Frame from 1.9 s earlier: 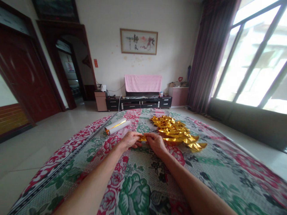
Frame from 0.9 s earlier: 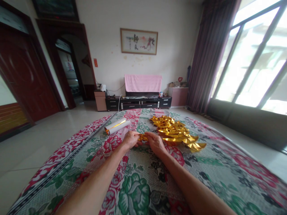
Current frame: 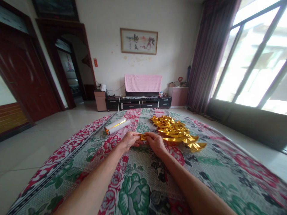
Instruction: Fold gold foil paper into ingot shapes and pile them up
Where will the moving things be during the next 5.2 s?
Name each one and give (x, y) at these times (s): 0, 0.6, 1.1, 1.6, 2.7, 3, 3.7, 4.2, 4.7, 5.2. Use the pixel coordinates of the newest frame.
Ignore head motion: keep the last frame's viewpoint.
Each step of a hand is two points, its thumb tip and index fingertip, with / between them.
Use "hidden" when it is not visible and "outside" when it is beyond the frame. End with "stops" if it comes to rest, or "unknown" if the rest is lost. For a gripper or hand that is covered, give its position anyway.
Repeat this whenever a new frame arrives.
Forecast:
left hand: (141, 137)/(145, 135) (140, 136)/(144, 134) (141, 136)/(144, 133) (141, 135)/(144, 136) (139, 133)/(139, 135) (139, 134)/(140, 133) (141, 136)/(143, 135) (142, 138)/(144, 134) stops

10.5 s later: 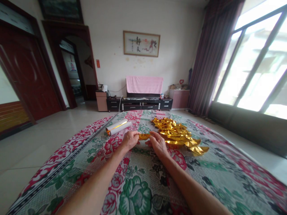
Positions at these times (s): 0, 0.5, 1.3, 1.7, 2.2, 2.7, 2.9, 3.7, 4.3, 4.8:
left hand: (138, 136)/(142, 134) (142, 137)/(144, 133) (143, 138)/(146, 134) (143, 138)/(145, 135) (141, 137)/(144, 133) (141, 136)/(142, 133) (140, 135)/(142, 133) (144, 140)/(146, 138) stops
right hand: (150, 136)/(149, 132) (149, 137)/(146, 135) (148, 136)/(145, 135) (148, 137)/(145, 135) (147, 138)/(145, 135) (148, 136)/(145, 134) (147, 136)/(145, 134) (147, 139)/(144, 136) stops

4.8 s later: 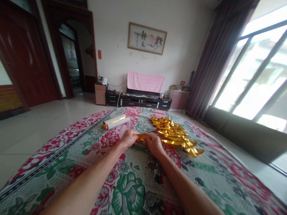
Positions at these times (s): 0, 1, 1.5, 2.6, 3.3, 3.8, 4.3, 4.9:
left hand: (139, 138)/(143, 135) (140, 137)/(143, 135) (139, 137)/(143, 135) (139, 136)/(142, 134) (138, 137)/(144, 135) (138, 137)/(144, 135) (139, 133)/(141, 134) (139, 127)/(139, 128)
right hand: (145, 136)/(142, 134) (144, 136)/(140, 134) (144, 136)/(141, 134) (145, 135)/(141, 134) (144, 137)/(141, 133) (145, 136)/(141, 133) (148, 132)/(147, 130) (146, 134)/(145, 131)

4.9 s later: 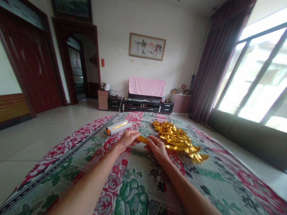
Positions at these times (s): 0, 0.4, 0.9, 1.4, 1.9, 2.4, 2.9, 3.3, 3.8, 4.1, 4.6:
folded gold foil ingot: (143, 140) (147, 134) (144, 136) (145, 141) stops
left hand: (141, 132)/(141, 133) (145, 134)/(142, 129) (142, 135)/(142, 135) (142, 140)/(144, 137) (142, 140)/(146, 137) (142, 141)/(147, 138) (141, 141)/(146, 138) (141, 141)/(147, 137) (142, 141)/(146, 138) stops

